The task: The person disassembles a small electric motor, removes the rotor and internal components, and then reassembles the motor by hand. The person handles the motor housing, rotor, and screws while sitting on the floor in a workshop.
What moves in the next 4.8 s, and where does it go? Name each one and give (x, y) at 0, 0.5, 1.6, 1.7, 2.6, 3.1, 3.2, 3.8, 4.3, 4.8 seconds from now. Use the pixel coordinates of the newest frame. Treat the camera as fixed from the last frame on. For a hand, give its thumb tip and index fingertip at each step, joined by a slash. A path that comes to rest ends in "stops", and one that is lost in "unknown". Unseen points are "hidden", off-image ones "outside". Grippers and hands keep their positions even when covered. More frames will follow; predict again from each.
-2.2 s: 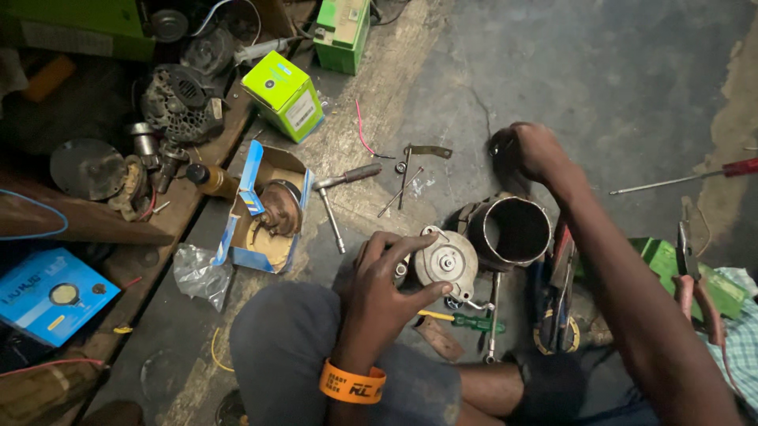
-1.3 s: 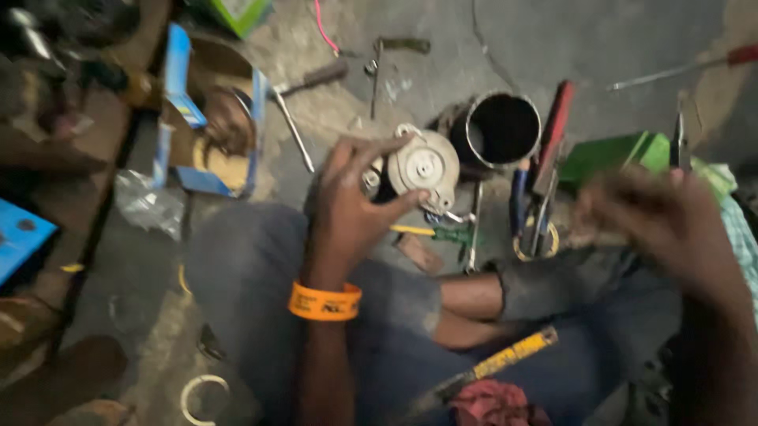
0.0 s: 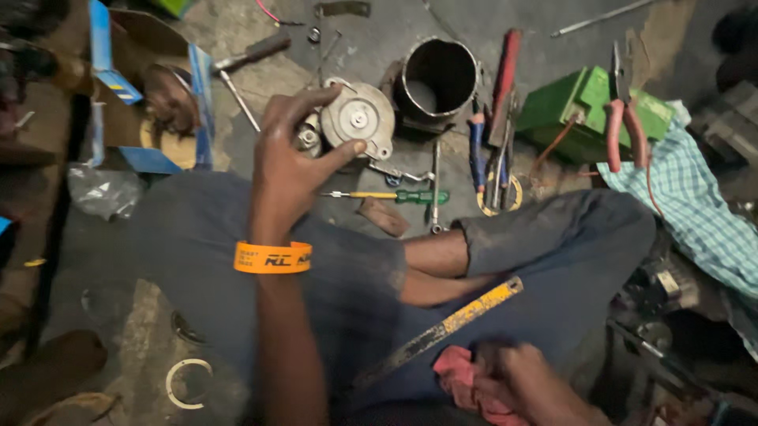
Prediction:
starter motor with silver end cap: (354, 122) (361, 122) (362, 128) (362, 129) (357, 127) (360, 125) (364, 126) (365, 126) (361, 121) (370, 120)
red rag: (471, 383) (485, 396) (478, 396) (481, 401) (480, 373) (480, 362) (480, 357) (482, 374) (517, 400) (510, 353)
left hand: (361, 147)/(334, 91) (369, 147)/(343, 92) (370, 153)/(342, 96) (371, 153)/(342, 97) (366, 153)/(338, 92) (367, 149)/(339, 90) (370, 151)/(341, 92) (370, 150)/(342, 90) (367, 142)/(339, 83) (373, 141)/(350, 86)
right hand: (479, 390)/(485, 378) (513, 402)/(492, 382) (485, 381)/(477, 373) (479, 387)/(476, 380) (468, 362)/(463, 353) (471, 356)/(464, 346) (468, 352)/(462, 342) (510, 368)/(504, 357) (554, 380)/(537, 347) (618, 341)/(605, 324)

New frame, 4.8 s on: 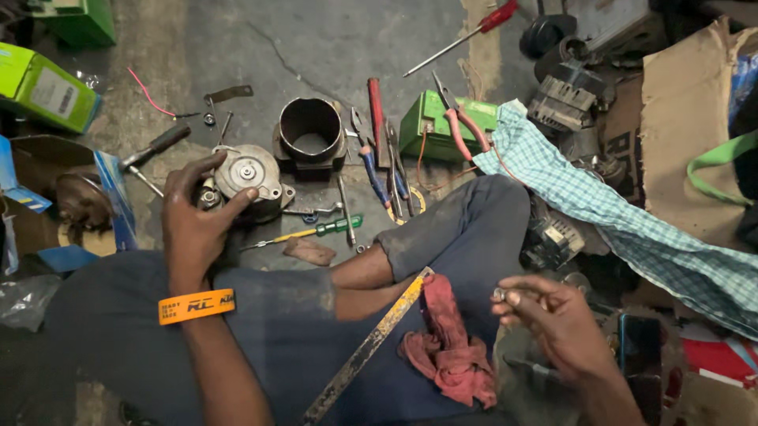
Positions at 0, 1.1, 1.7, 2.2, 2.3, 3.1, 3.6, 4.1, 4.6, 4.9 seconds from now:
starter motor with silver end cap: (246, 178) (237, 187) stops
small metal washer: (499, 295) (264, 173) (246, 177) (246, 178) (247, 178) (237, 180) (238, 181) (240, 182) (237, 184) hidden
right hand: (514, 296)/(502, 287) (260, 173)/(258, 166) (253, 173)/(242, 164) (254, 173)/(247, 164) (253, 172)/(249, 162) (243, 186)/(246, 176) (240, 184)/(237, 174) (255, 186)/(245, 175) (255, 189)/(240, 175) (262, 192)/(243, 160)

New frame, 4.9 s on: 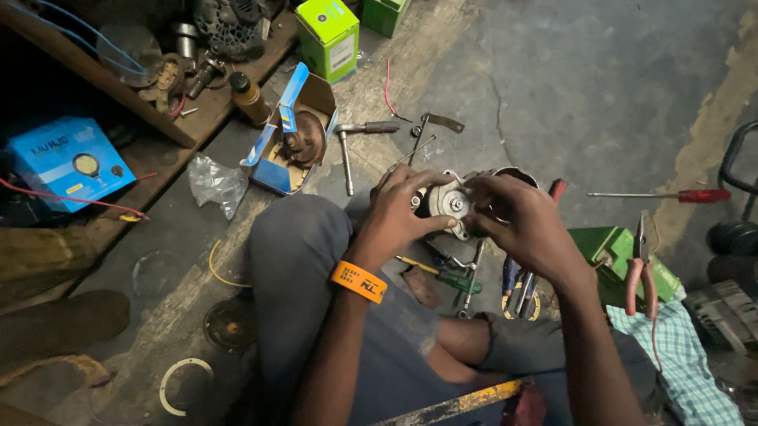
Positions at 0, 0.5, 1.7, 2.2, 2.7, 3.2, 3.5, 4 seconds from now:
starter motor with silver end cap: (449, 205) (446, 209) (436, 211) (431, 212) (437, 215) (524, 229) (570, 201) (569, 222)
left hand: (451, 225)/(449, 179) (449, 226)/(445, 178) (446, 226)/(442, 182) (446, 229)/(444, 182) (451, 234)/(448, 186) (557, 265)/(562, 196) (605, 234)/(616, 169) (598, 246)/(608, 186)
right hand: (471, 223)/(471, 189) (427, 248)/(461, 187) (406, 235)/(416, 202) (404, 243)/(420, 202) (412, 245)/(436, 199) (477, 260)/(494, 218) (512, 227)/(536, 190) (526, 234)/(554, 195)

